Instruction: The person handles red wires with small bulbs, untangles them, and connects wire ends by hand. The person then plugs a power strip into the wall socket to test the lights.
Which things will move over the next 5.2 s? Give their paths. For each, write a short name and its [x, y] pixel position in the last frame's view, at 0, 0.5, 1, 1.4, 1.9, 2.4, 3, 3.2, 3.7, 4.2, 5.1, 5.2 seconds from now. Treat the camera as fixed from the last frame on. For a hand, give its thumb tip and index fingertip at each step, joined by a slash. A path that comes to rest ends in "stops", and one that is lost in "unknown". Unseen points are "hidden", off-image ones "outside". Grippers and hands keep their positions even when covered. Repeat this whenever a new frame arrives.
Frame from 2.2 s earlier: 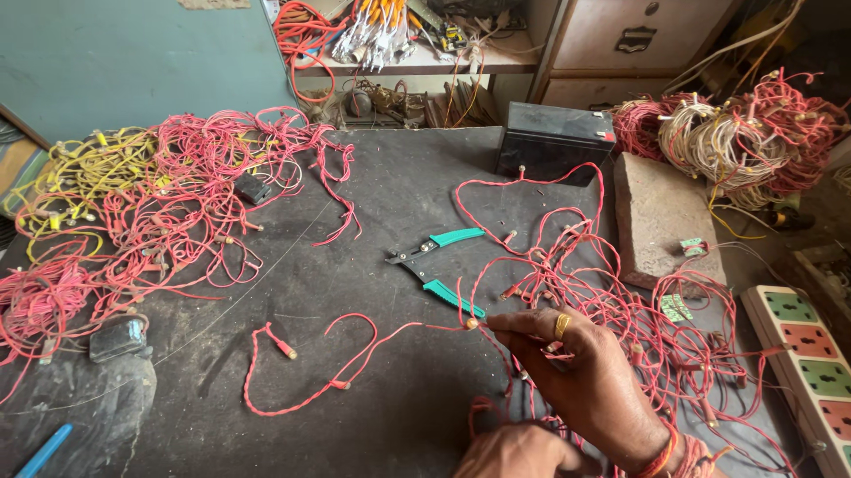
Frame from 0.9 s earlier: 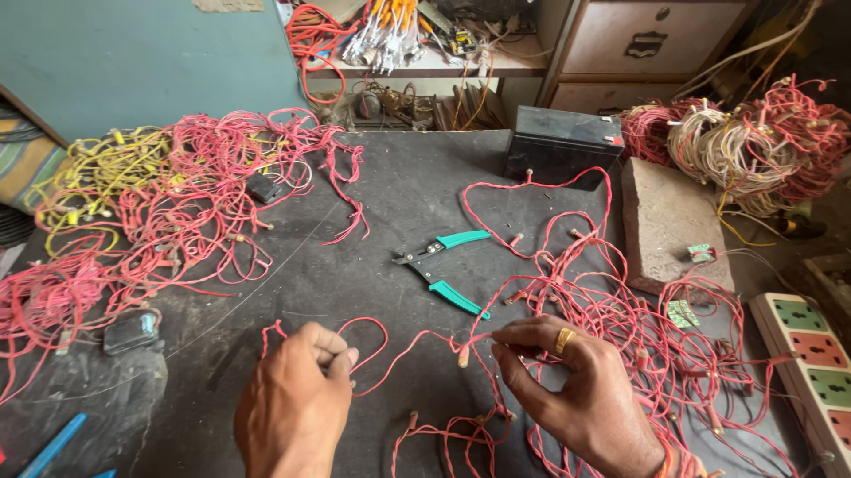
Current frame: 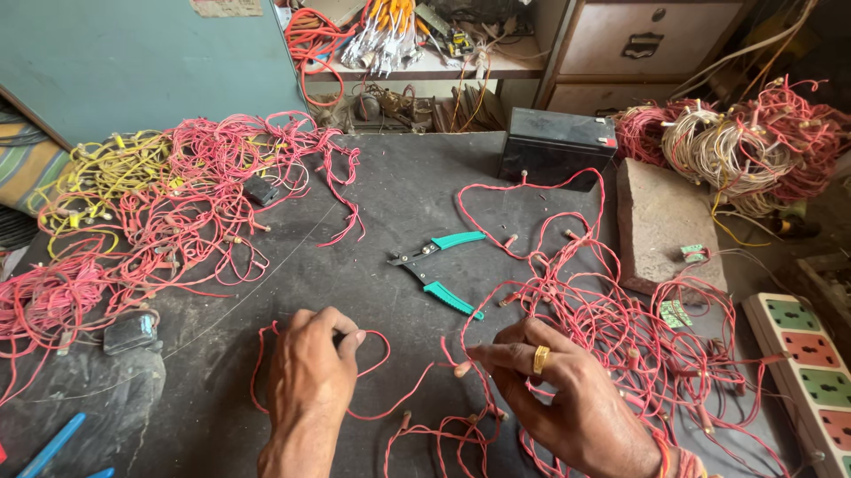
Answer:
red string light with small bulbs: [585, 305] [585, 309] [584, 310] [584, 308] [587, 306] [589, 301] [584, 287] [590, 303] stops
left hand: [359, 335]/[347, 334] [349, 342]/[338, 324] [356, 319]/[346, 325] [396, 306]/[389, 308] [446, 333]/[455, 328] [471, 336]/[469, 335] [480, 339]/[474, 340] [478, 345]/[467, 343] [480, 366]/[471, 359] [482, 367]/[472, 364] [471, 329]/[456, 328] [468, 328]/[457, 320]
right hand: [499, 379]/[473, 353] [489, 377]/[469, 357] [481, 377]/[472, 359] [483, 374]/[473, 361] [489, 364]/[481, 360] [506, 351]/[493, 346] [531, 330]/[516, 322] [498, 357]/[486, 350] [491, 363]/[485, 356] [495, 361]/[486, 360] [509, 340]/[495, 328] [505, 348]/[488, 335]

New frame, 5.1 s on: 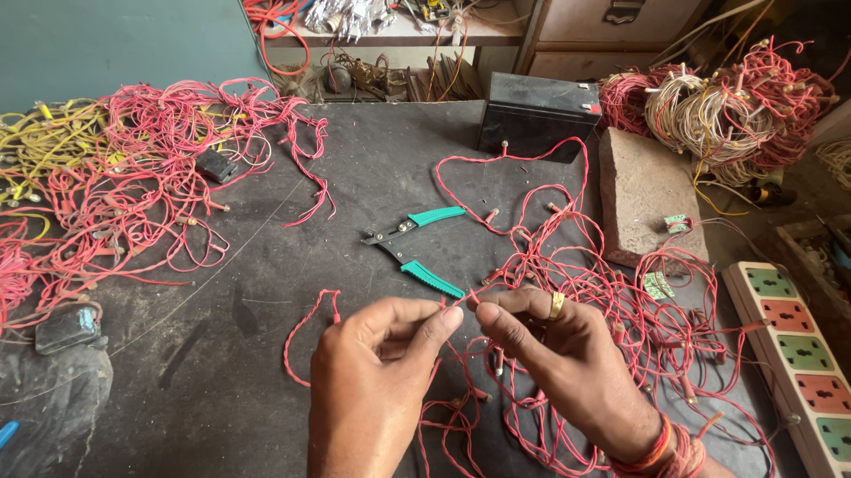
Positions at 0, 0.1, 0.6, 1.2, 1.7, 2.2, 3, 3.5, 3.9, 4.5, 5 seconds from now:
left hand: [453, 310]/[437, 309] [450, 310]/[438, 301] [461, 312]/[453, 298] [468, 313]/[457, 297] [458, 327]/[451, 312] [465, 335]/[456, 320] [445, 329]/[446, 308] [465, 331]/[463, 314] [457, 321]/[452, 313] [474, 332]/[469, 315] [474, 334]/[466, 324]
right hand: [493, 320]/[478, 308] [489, 328]/[471, 315] [481, 336]/[468, 322] [484, 337]/[470, 322] [484, 332]/[476, 312] [482, 323]/[478, 319] [486, 337]/[485, 302] [490, 312]/[503, 352] [486, 347]/[480, 297] [489, 334]/[504, 337] [511, 308]/[509, 331]

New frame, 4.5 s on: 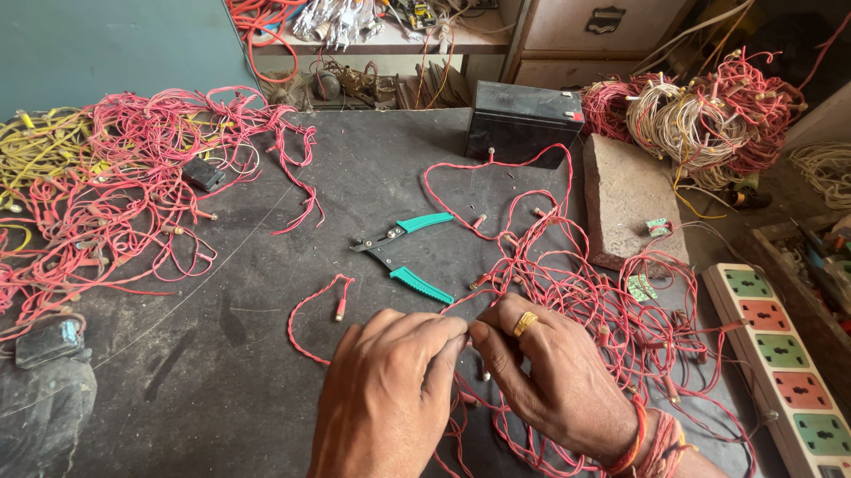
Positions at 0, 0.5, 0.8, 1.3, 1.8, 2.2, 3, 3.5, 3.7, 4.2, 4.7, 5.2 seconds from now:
red string light with small bulbs: [565, 287] [563, 285] [566, 285] [567, 287] [567, 286] [565, 285] [566, 289] [562, 294] [566, 295] [567, 286] [545, 278] [443, 341]
left hand: [462, 337]/[458, 320] [462, 338]/[455, 329] [462, 337]/[453, 325] [473, 346]/[467, 328] [339, 328]/[311, 298] [344, 325]/[285, 306] outside [46, 334]/[4, 317] [222, 336]/[185, 298] [372, 367]/[368, 361] [183, 365]/[172, 354] [232, 361]/[215, 321]
right hand: [478, 339]/[492, 341] [498, 312]/[497, 335] [483, 328]/[480, 320] [484, 320]/[505, 340] [486, 314]/[512, 342] [487, 315]/[513, 345] [458, 338]/[462, 312] [452, 418]/[438, 358] [445, 415]/[441, 371] [484, 330]/[475, 305] [517, 345]/[535, 299] [396, 422]/[364, 399]

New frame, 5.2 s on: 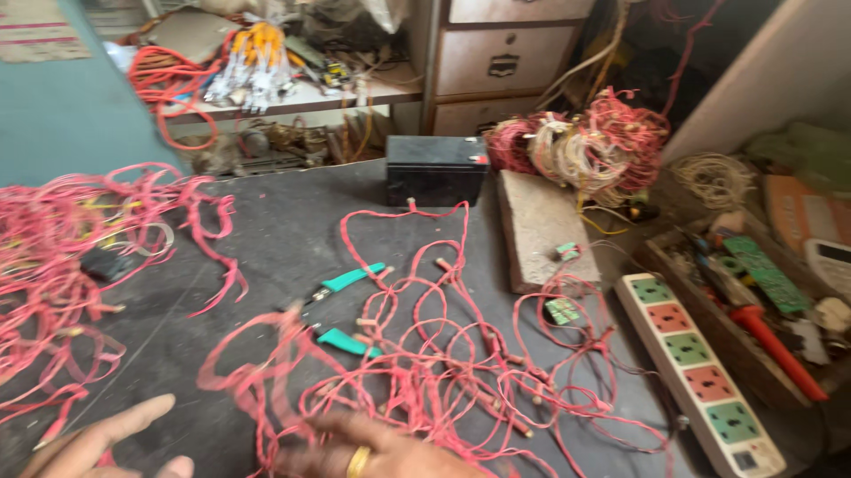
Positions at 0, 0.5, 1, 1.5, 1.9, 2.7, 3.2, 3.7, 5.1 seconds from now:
red string light with small bulbs: [392, 392] [401, 379] [383, 334] [394, 386] [366, 401] [268, 398] [249, 413] stops
small green circuit board with thin black leads: [568, 251] [568, 251] [568, 251] [568, 251] [568, 251] [414, 346] [411, 350] [421, 364] [404, 377]
left hand: [164, 459]/[141, 417] [221, 418]/[203, 398] [372, 420]/[367, 398] [365, 440]/[360, 424] [323, 470]/[322, 447] [185, 411]/[165, 402] [144, 397]/[111, 385] [454, 412]/[443, 344] [377, 354]/[383, 347]
right hand: outside [564, 297]/[595, 271] [408, 397]/[395, 400] [541, 293]/[568, 277] [544, 309]/[571, 283] [461, 345]/[450, 320] [513, 366]/[528, 356] [486, 379]/[490, 392] [431, 372]/[427, 379]

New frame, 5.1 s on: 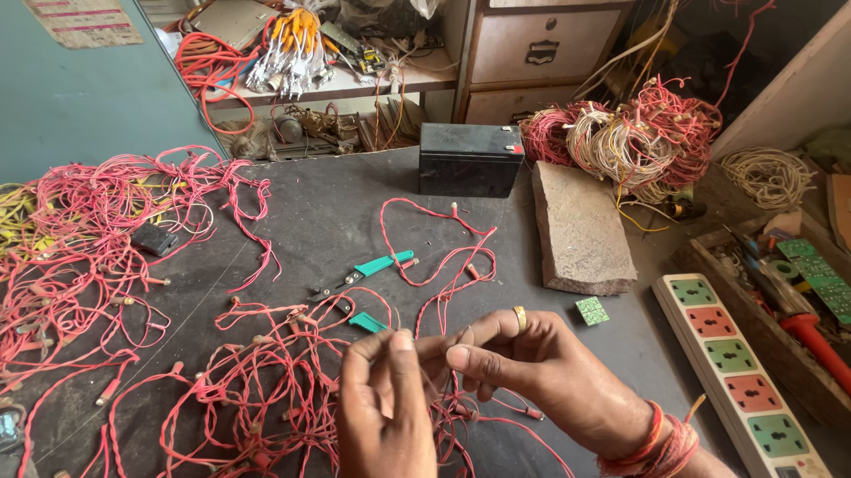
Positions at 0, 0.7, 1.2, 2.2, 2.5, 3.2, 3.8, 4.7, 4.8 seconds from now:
small green circuit board with thin black leads: [432, 365] [417, 387] [413, 396] [407, 402] stops
left hand: [406, 340]/[412, 334] [459, 349]/[453, 335] [450, 346]/[452, 336] [440, 344]/[428, 338] [445, 348]/[433, 338] [443, 348]/[436, 334] [435, 344]/[426, 333] stops
right hand: [461, 361]/[456, 368] [471, 348]/[456, 361] [467, 342]/[460, 364] [470, 352]/[457, 314] [477, 346]/[475, 340] [469, 351]/[459, 322] [480, 327]/[459, 324] [474, 318]/[445, 327] [475, 319]/[449, 327]

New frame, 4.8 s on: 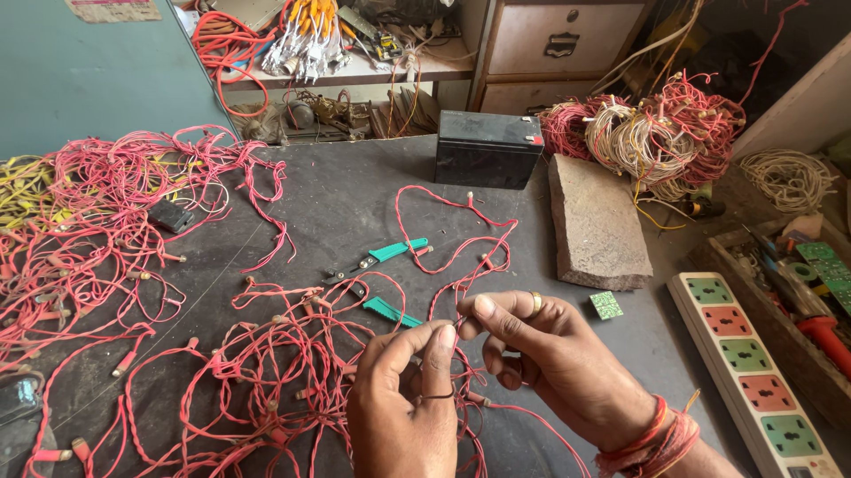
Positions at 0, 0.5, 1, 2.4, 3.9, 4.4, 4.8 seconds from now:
small green circuit board with thin black leads: [415, 386] [416, 386] [415, 387] [408, 359] [409, 363] [470, 357] [520, 353]
left hand: [448, 328]/[442, 324] [448, 327]/[440, 324] [452, 332]/[441, 324] [456, 337]/[464, 341] [474, 339]/[482, 350] [442, 333]/[460, 337] [424, 324]/[445, 331]
right hand: [491, 307]/[464, 314] [492, 308]/[471, 312] [468, 404]/[453, 392] [491, 321]/[476, 303] [505, 312]/[482, 319] [465, 354]/[444, 341] [527, 291]/[505, 295]

